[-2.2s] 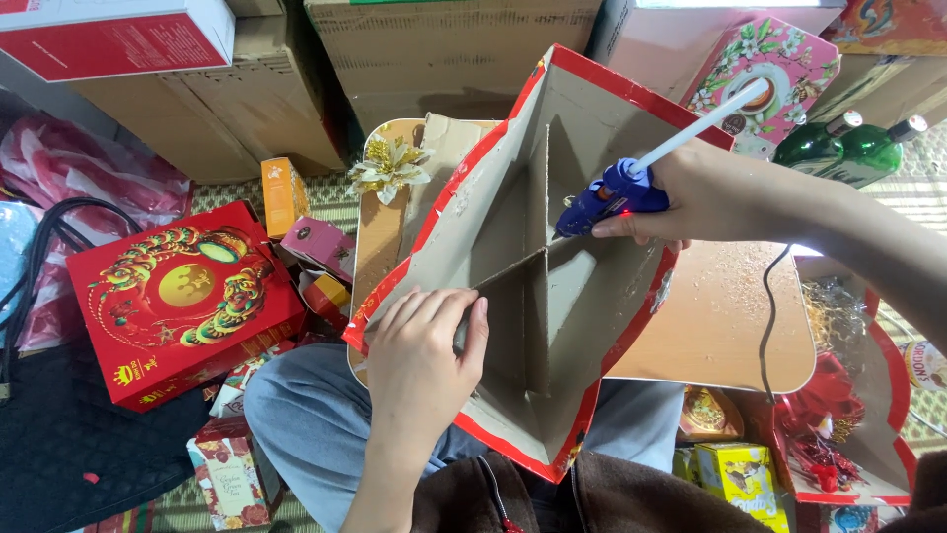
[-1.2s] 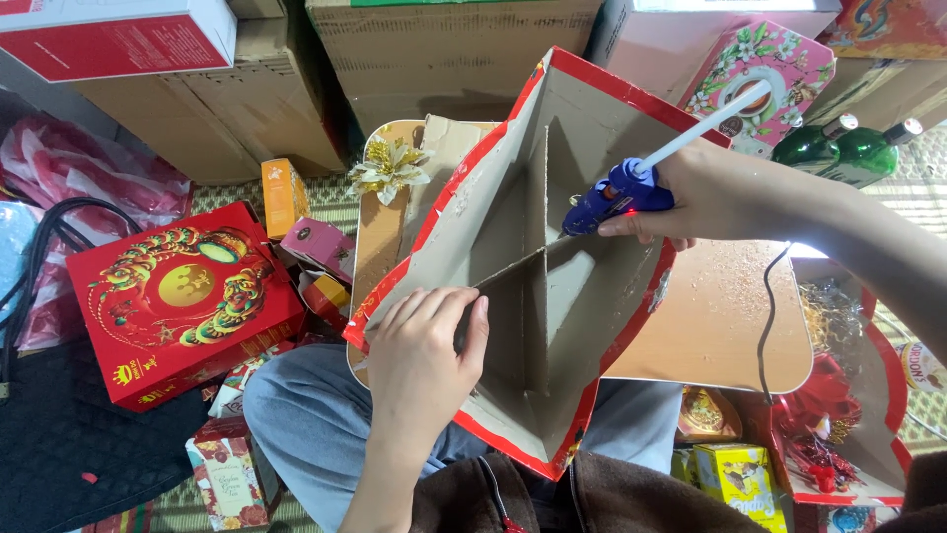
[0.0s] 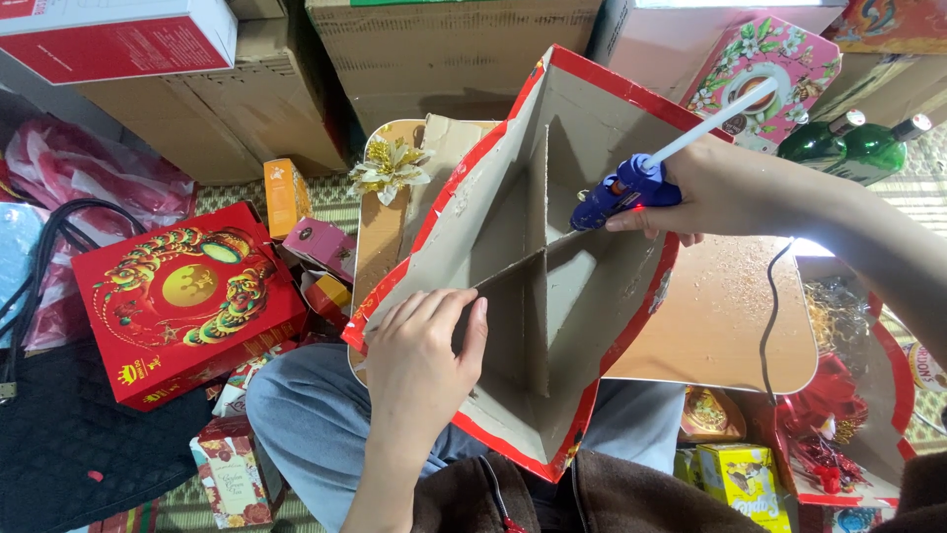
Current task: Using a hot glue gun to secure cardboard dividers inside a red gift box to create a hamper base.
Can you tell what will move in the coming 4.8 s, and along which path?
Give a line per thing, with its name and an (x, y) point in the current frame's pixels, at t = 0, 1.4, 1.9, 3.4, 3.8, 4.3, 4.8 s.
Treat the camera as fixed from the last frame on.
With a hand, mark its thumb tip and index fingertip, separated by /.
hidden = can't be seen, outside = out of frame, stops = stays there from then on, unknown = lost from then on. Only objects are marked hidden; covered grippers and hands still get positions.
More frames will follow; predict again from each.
blue hot glue gun: (626, 191) (628, 191) (636, 187) (639, 186) (644, 182) (647, 180) (651, 177)
right hand: (630, 224)/(663, 220) (631, 225)/(660, 219) (639, 227)/(674, 219) (641, 227)/(671, 223) (645, 222)/(685, 221) (648, 221)/(690, 217) (650, 218)/(686, 212)

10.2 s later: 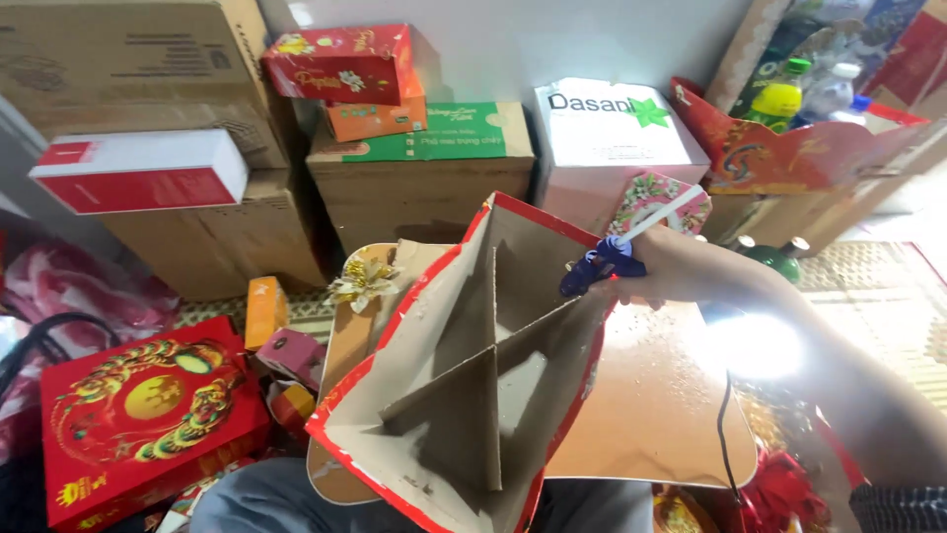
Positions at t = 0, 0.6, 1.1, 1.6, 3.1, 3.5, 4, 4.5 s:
blue hot glue gun: (602, 264) (596, 273) (603, 269) (591, 276) (614, 278) (617, 259) (617, 259) (629, 245)
red gift box with cardboard dividers: (481, 360) (486, 358) (487, 356) (486, 358) (518, 365) stops
right hand: (601, 289)/(629, 286) (598, 306)/(629, 304) (601, 300)/(636, 304) (591, 308)/(615, 308) (607, 297)/(607, 313) (609, 279)/(618, 296) (606, 280)/(622, 299) (622, 262)/(626, 280)

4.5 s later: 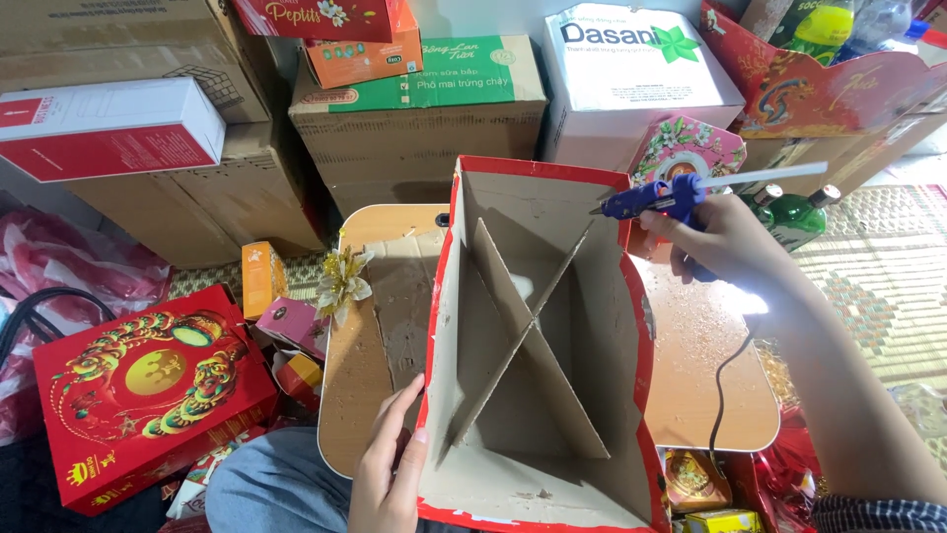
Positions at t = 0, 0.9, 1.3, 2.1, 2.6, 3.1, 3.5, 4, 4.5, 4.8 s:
blue hot glue gun: (657, 201) (649, 218) (621, 242) (624, 233) (620, 241) (627, 229) (619, 239) (626, 229) (625, 226) (637, 205)
right hand: (649, 221)/(653, 240) (649, 239)/(651, 259) (616, 270)/(641, 284) (617, 263)/(646, 279) (613, 266)/(645, 286) (620, 260)/(659, 278) (613, 265)/(648, 284) (620, 260)/(659, 277) (619, 257)/(657, 270) (628, 238)/(653, 251)

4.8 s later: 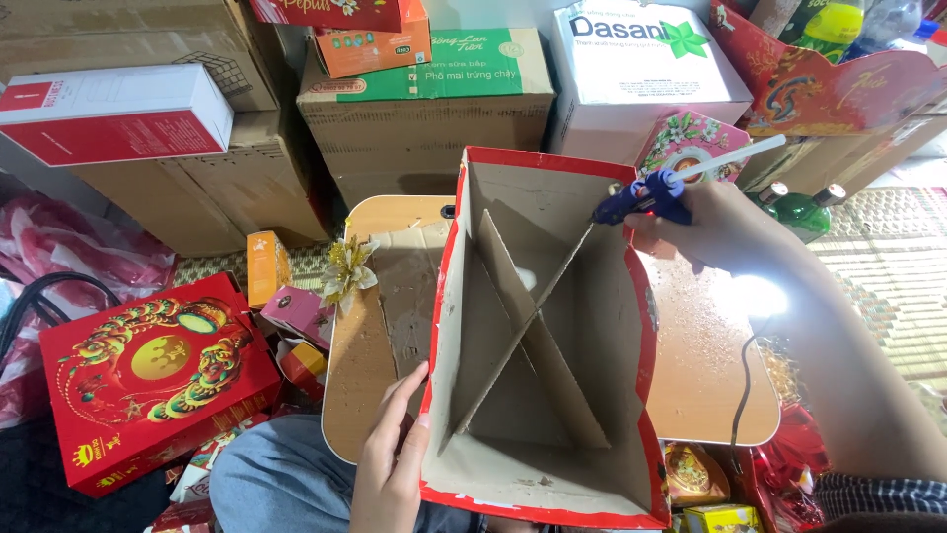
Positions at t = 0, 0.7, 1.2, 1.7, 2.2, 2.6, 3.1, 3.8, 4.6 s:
blue hot glue gun: (644, 198) (654, 206) (771, 206) (913, 369) (920, 369) (750, 252) (539, 346) (502, 369) (550, 350)
red gift box with cardboard dividers: (539, 326) (539, 327) (559, 332) (560, 324) (505, 242) (517, 267) (561, 296) stops
flat cardboard sheet: (408, 290) (408, 290) (406, 310) (419, 338) (445, 348) (524, 373) (392, 311) stops
gold artificial flower: (348, 268) (348, 268) (314, 290) hidden hidden hidden hidden hidden hidden
left hand: (425, 428)/(431, 376) (425, 425)/(432, 374) (472, 383)/(427, 328) (459, 177)/(445, 173) (333, 189)/(332, 194) (407, 369)/(352, 298) (459, 427)/(424, 363) (454, 421)/(420, 353) (453, 422)/(423, 349)
right hand: (634, 231)/(659, 244) (651, 230)/(665, 247) (783, 215)/(751, 227) (939, 368)/(886, 356) (946, 375)/(898, 359) (739, 304)/(715, 271) (594, 352)/(543, 311) (552, 361)/(511, 332) (596, 352)/(563, 314)

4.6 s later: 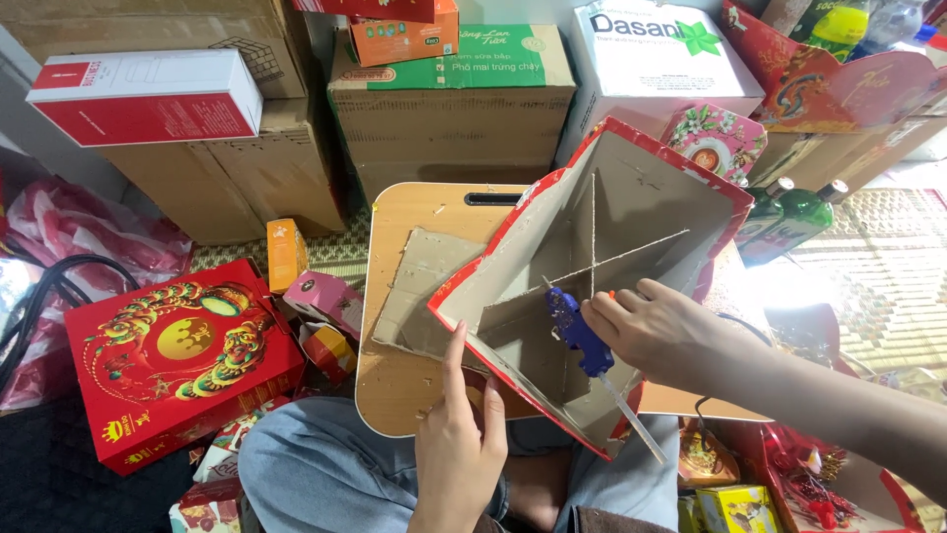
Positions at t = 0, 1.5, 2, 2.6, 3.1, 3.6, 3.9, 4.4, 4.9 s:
blue hot glue gun: (579, 330) (712, 254) (754, 253) (754, 275) (819, 264) (796, 247) (643, 259) (549, 288) (607, 212)
red gift box with cardboard dividers: (592, 277) (604, 279) (604, 279) (604, 279) (605, 283) (569, 267) (555, 262) (551, 260) (555, 252)
flat cardboard sheet: (417, 292) (417, 292) (417, 292) (417, 292) (417, 292) (564, 379) (563, 373) (552, 371) (552, 371)
right hand: (624, 332)/(592, 295) (712, 292)/(688, 276) (747, 278)/(715, 266) (745, 296)/(712, 287) (811, 291)/(798, 267) (816, 270)/(757, 266) (638, 293)/(614, 272) (551, 323)/(539, 306) (606, 242)/(626, 251)

